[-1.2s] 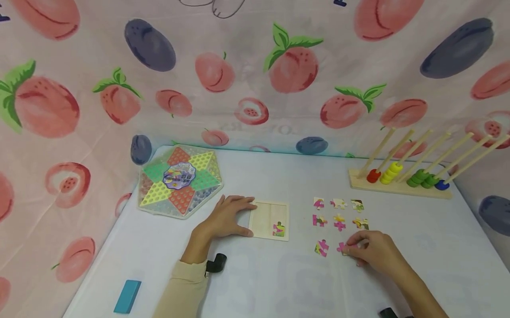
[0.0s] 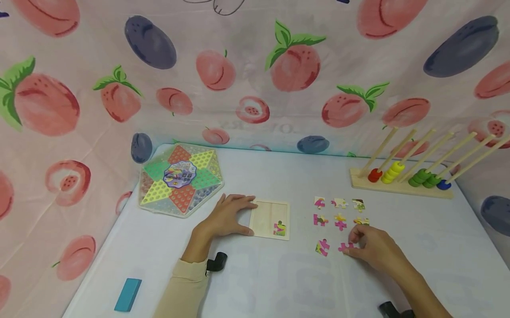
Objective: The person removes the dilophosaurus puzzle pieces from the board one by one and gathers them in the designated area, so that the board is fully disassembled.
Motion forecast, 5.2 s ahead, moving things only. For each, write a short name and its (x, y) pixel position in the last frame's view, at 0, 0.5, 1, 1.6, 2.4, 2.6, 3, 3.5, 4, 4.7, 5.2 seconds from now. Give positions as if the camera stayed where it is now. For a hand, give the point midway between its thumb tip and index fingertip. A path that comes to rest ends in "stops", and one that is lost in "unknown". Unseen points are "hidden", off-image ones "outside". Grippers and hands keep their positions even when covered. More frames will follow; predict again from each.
pink and green jigsaw corner piece: (280, 229) (280, 229) (280, 229) (280, 229) (281, 227) (281, 228) (281, 227) (280, 227) (279, 225) (316, 214) (363, 226)
right hand: (348, 248) (334, 236) (298, 232) (279, 232) (278, 230) (278, 230) (278, 230) (278, 230) (278, 227) (315, 216) (361, 228)

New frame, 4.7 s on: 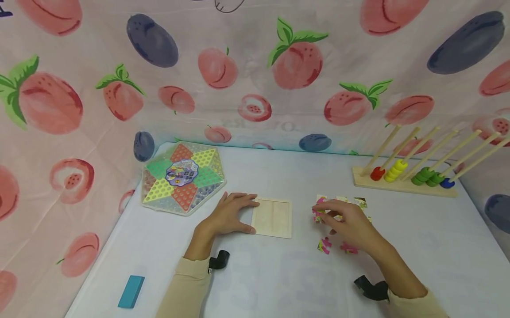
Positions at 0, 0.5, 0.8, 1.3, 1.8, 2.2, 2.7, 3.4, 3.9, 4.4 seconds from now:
pink and green jigsaw corner piece: (318, 213) (365, 225) (373, 236) (374, 245) (374, 245) (374, 246) (374, 246) (374, 248) stops
right hand: (317, 215) (363, 227) (373, 237) (372, 245) (371, 245) (370, 246) (371, 244) (370, 244) (372, 241) (362, 200)

